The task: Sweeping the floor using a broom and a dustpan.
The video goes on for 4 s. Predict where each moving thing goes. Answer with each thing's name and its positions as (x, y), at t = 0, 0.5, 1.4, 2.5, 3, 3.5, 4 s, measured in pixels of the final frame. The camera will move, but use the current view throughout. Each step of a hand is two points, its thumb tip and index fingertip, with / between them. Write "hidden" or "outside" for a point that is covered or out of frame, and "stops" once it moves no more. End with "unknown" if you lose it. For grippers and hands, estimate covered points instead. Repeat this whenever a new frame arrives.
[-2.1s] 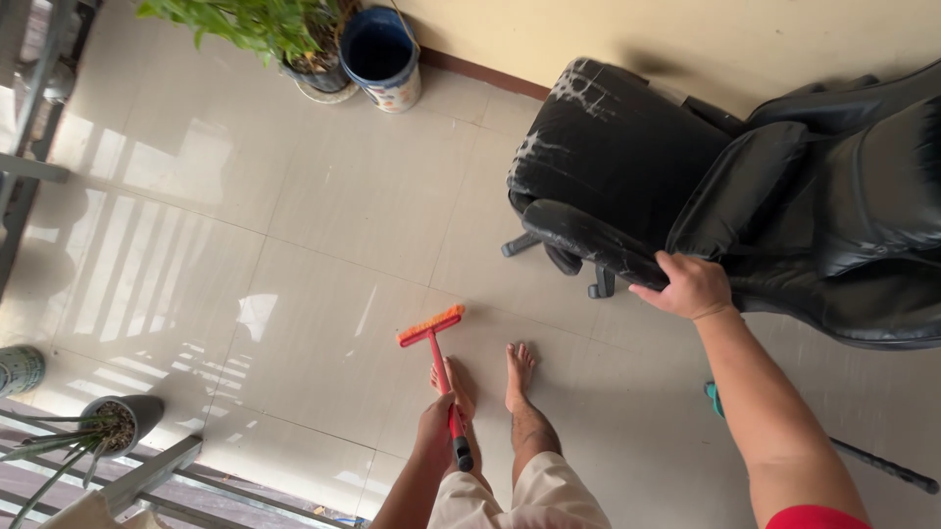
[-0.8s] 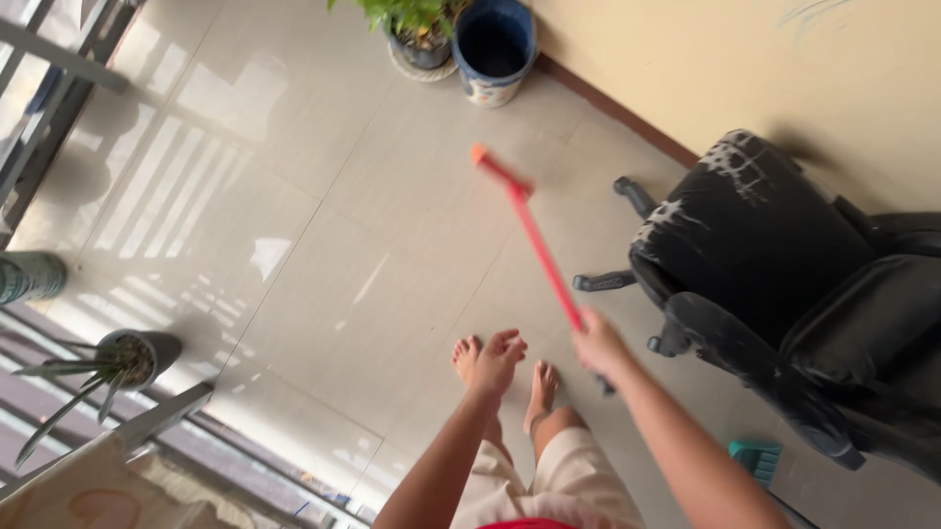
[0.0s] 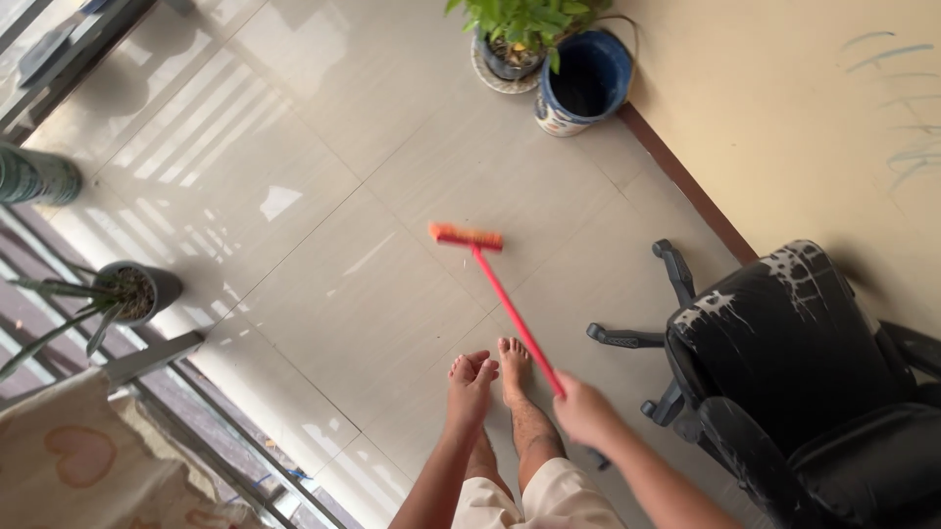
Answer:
red broom with orange bristles: (509, 306) (494, 278) (386, 320) (449, 416) (282, 448) (505, 493) (371, 397)
left hand: (488, 363)/(488, 354) (468, 379)/(471, 373) (319, 381)/(326, 375) (356, 462)/(360, 454) (306, 509)/(309, 499) outside/(403, 517) (362, 479)/(364, 471)
right hand: (558, 394)/(553, 369) (539, 361)/(541, 324) (457, 400)/(448, 364) (512, 520)/(517, 480) (363, 489)/(372, 491) outside (432, 491)/(437, 497)

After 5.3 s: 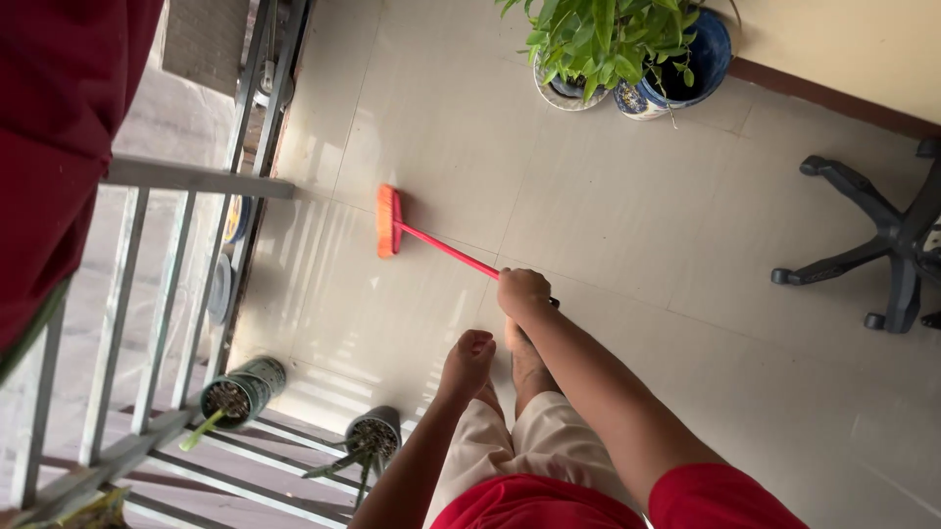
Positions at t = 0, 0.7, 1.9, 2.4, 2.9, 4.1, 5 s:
red broom with orange bristles: (447, 250) (548, 275) (851, 463) (792, 270) (836, 324) (881, 507) (879, 486)
left hand: (491, 342)/(488, 338) (489, 352)/(489, 350) (700, 440)/(689, 431) (686, 384)/(674, 377) (733, 378)/(722, 372) (793, 475)/(782, 464) (771, 486)/(757, 473)
right hand: (512, 286)/(516, 284) (580, 376)/(567, 386) outside/(834, 518) (772, 327)/(761, 313) (824, 394)/(814, 422) outside outside

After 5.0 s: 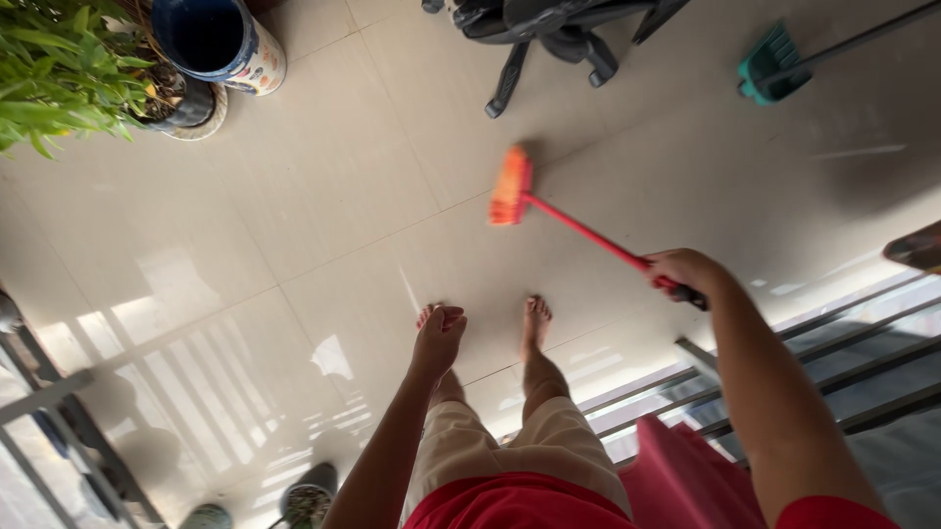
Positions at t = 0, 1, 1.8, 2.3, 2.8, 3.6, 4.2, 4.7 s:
red broom with orange bristles: (585, 232) (641, 264) (333, 258) (563, 204) (466, 176) (709, 187) (777, 205) (592, 357)
left hand: (463, 318)/(462, 313) (531, 362)/(526, 357) (436, 350)/(436, 346) (475, 296)/(474, 291) (510, 267)/(509, 263) (577, 245)/(571, 242) (699, 214)/(686, 214) (692, 241)/(682, 240)
right hand: (648, 282)/(635, 269) (730, 294)/(736, 296) (414, 270)/(416, 266) (656, 245)/(661, 246) (562, 209)/(564, 210) (778, 250)/(771, 249) (798, 288)/(789, 290) (525, 430)/(518, 430)

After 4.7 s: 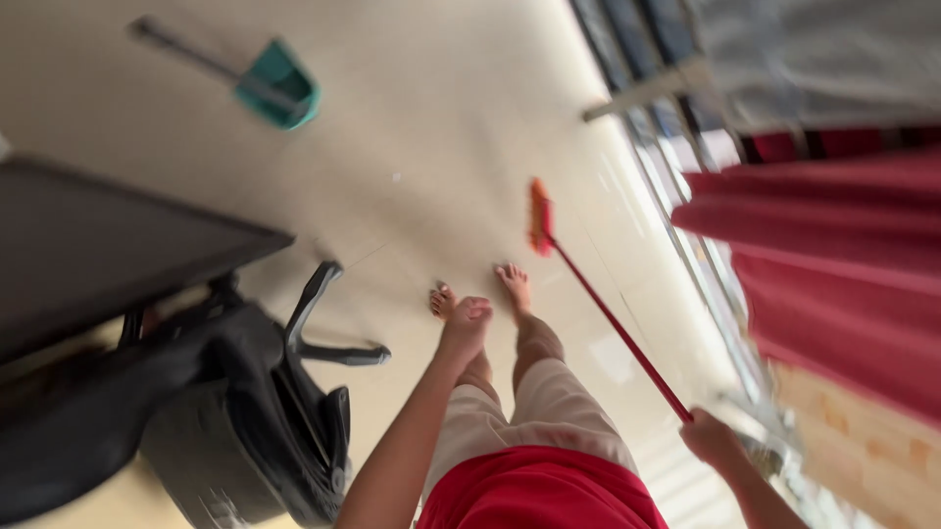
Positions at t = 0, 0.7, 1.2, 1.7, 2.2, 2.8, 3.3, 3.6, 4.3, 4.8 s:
red broom with orange bristles: (610, 316) (529, 269) (593, 272) (478, 170) (529, 297) (541, 259) (437, 213) (492, 125) (414, 22) outside
left hand: (492, 311)/(491, 305) (492, 289)/(491, 288) (415, 228)/(416, 231) (391, 241)/(394, 240) (393, 251)/(394, 250) (412, 260)/(413, 258) (388, 269)/(389, 266) (361, 249)/(363, 247) (125, 101)/(196, 126) (282, 137)/(284, 129)
right hand: (686, 426)/(686, 423) (489, 330)/(493, 331) (549, 312)/(549, 313) (468, 245)/(467, 247) (492, 315)/(496, 317) (526, 331)/(525, 320) (401, 265)/(404, 263) (479, 210)/(485, 204) (476, 103)/(480, 88) outside

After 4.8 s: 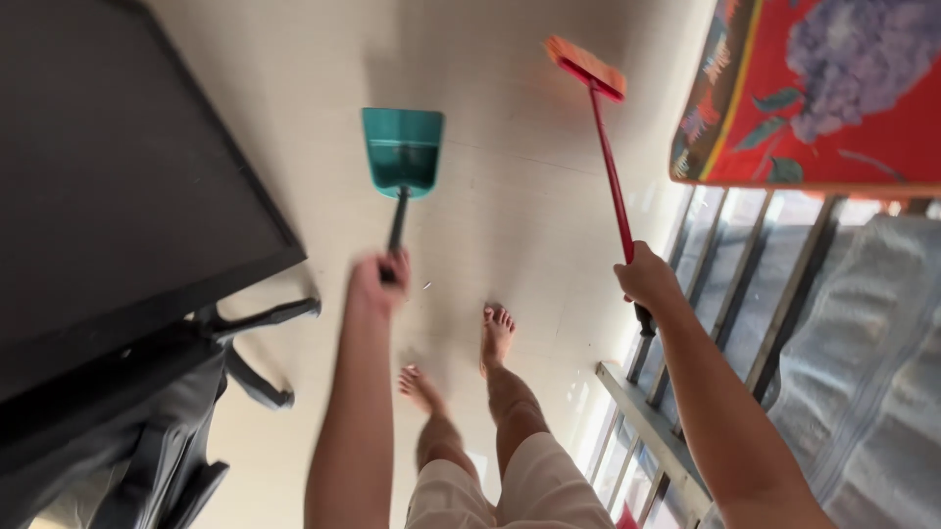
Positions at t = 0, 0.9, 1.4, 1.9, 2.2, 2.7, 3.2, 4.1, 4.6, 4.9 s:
red broom with orange bristles: (612, 176) (488, 388) (510, 359) (451, 282) (447, 327) (402, 495) (334, 425) (419, 412) (442, 405) (483, 493)
teal long-handled dustpan: (403, 153) (461, 298) (455, 291) (430, 361) (426, 363) (429, 377) (438, 400) (507, 379) (489, 366) (495, 368)
left hand: (391, 260)/(398, 252) (458, 369)/(462, 372) (475, 376)/(476, 379) (455, 465)/(458, 463) (437, 449)/(441, 447) (442, 484)/(439, 477) (482, 490)/(483, 485) (549, 450)/(550, 448) (513, 423)/(512, 421) (518, 426)/(513, 431)
right hand: (617, 268)/(629, 257) (549, 479)/(544, 440) (566, 433)/(566, 412) (523, 339)/(516, 309) (529, 401)/(502, 361) outside/(475, 493) (405, 400)/(372, 381) (451, 358)/(428, 355) (506, 396)/(486, 374) (521, 474)/(507, 457)

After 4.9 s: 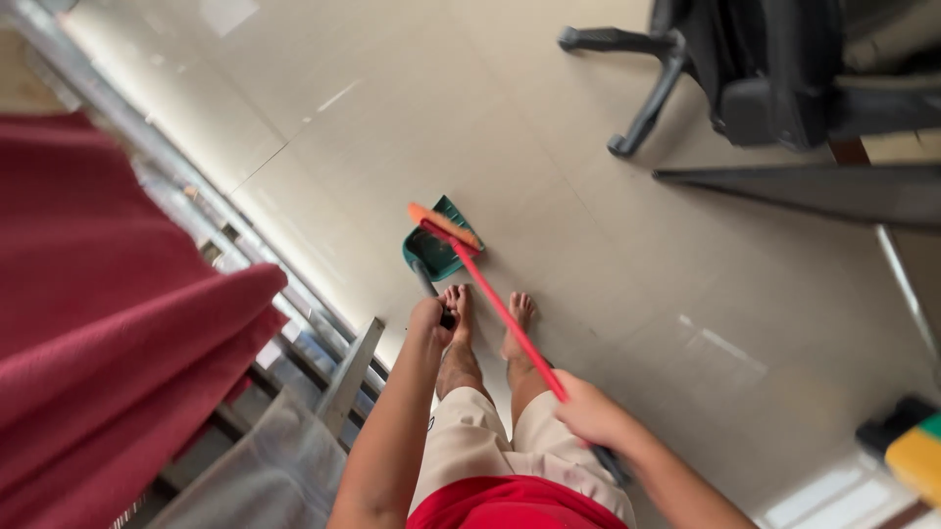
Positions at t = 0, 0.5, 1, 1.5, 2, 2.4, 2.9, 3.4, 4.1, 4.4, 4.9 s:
red broom with orange bristles: (507, 319) (437, 164) (501, 360) (545, 296) (499, 394) (489, 264) (507, 433) (555, 394) (784, 360) (729, 302) (675, 317)
teal long-handled dustpan: (437, 250) (437, 298) (438, 328) (437, 328) (429, 332) (440, 358) (446, 368) (487, 335) (621, 299) (622, 277) (613, 276)
left hand: (447, 300)/(448, 296) (449, 364)/(454, 363) (457, 368)/(457, 364) (462, 376)/(461, 374) (457, 374)/(457, 371) (456, 402)/(457, 401) (465, 397)/(464, 394) (481, 386)/(484, 387) (564, 344)/(568, 349) (573, 318)/(574, 323) (567, 311)/(568, 316)
right hand: (559, 408)/(542, 375) (509, 235)/(498, 192) (584, 432)/(567, 389) (596, 380)/(592, 342) (558, 473)/(542, 436) (543, 342)/(537, 305) (577, 501)/(552, 462) (593, 457)/(584, 433) (748, 415)/(751, 397) (685, 359)/(705, 343) (670, 395)/(672, 368)

